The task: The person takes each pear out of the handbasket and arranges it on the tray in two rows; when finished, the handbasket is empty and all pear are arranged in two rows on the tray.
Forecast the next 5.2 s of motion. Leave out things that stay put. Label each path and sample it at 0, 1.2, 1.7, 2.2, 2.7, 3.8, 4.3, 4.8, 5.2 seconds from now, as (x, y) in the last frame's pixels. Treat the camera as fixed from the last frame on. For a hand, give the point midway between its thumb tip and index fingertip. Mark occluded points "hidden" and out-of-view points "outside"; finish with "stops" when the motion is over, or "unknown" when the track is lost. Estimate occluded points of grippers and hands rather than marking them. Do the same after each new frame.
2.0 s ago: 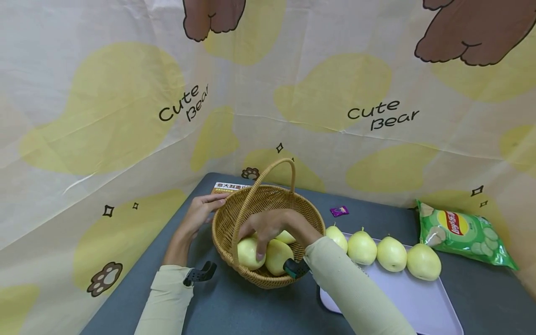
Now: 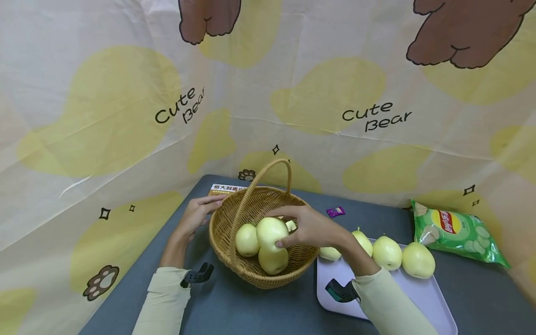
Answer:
pale yellow pear: (271, 234) (322, 235) (337, 246) (341, 262) (338, 277) (334, 287) stops
right hand: (266, 232) (322, 234) (337, 246) (340, 261) (337, 276) (332, 285) (333, 287) (334, 286) (335, 281)

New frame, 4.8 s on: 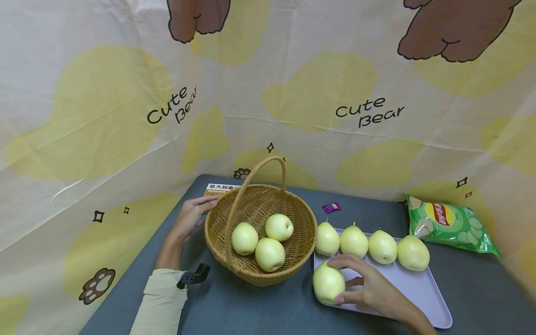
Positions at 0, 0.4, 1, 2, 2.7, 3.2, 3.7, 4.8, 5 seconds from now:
right hand: (331, 282) (331, 277) (328, 258) (295, 230) (274, 202) (261, 195) (254, 189) (246, 204) (244, 212)

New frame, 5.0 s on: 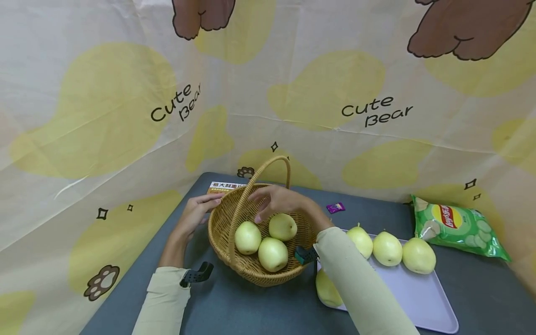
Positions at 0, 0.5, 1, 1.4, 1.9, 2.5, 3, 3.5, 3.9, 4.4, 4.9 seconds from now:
pale yellow pear: (248, 238) (248, 238) (248, 238) (248, 238) (247, 238) (247, 236) (252, 224) (266, 215) (280, 219) (300, 220) (321, 232)
right hand: (247, 211) (243, 222) (240, 233) (239, 237) (240, 242) (243, 242) (245, 225) (260, 214) (272, 217) (297, 218) (319, 230)

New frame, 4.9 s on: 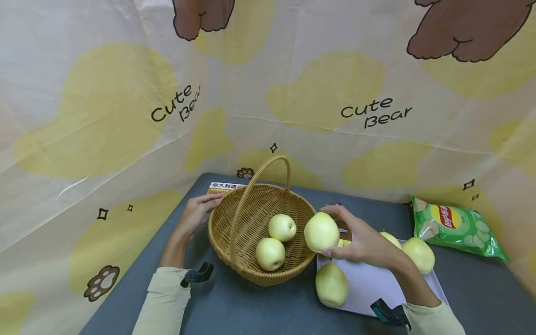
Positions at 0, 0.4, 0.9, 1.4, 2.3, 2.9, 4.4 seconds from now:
pale yellow pear: (322, 233) (339, 243) (352, 256) (362, 267) (366, 287) (367, 291) (366, 293)
right hand: (319, 230) (335, 240) (349, 252) (359, 262) (361, 279) (362, 283) (370, 277)

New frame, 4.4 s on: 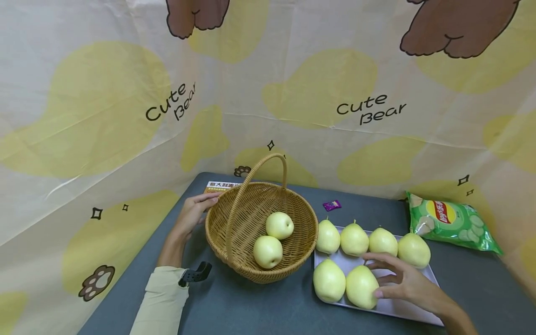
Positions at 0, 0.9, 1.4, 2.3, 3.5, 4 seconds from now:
pale yellow pear: (363, 287) (352, 295) stops
right hand: (367, 273) (350, 246) (318, 229) (281, 202) (264, 195) (264, 200)

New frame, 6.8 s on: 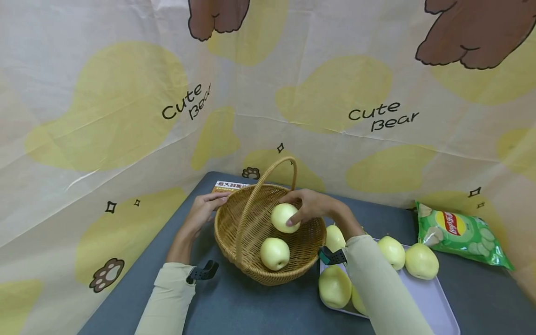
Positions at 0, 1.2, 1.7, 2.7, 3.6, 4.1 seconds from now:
pale yellow pear: (286, 218) (328, 222) (355, 238) (400, 265) (405, 284) (402, 293)
right hand: (279, 214) (325, 220) (352, 234) (400, 261) (403, 279) (401, 286)

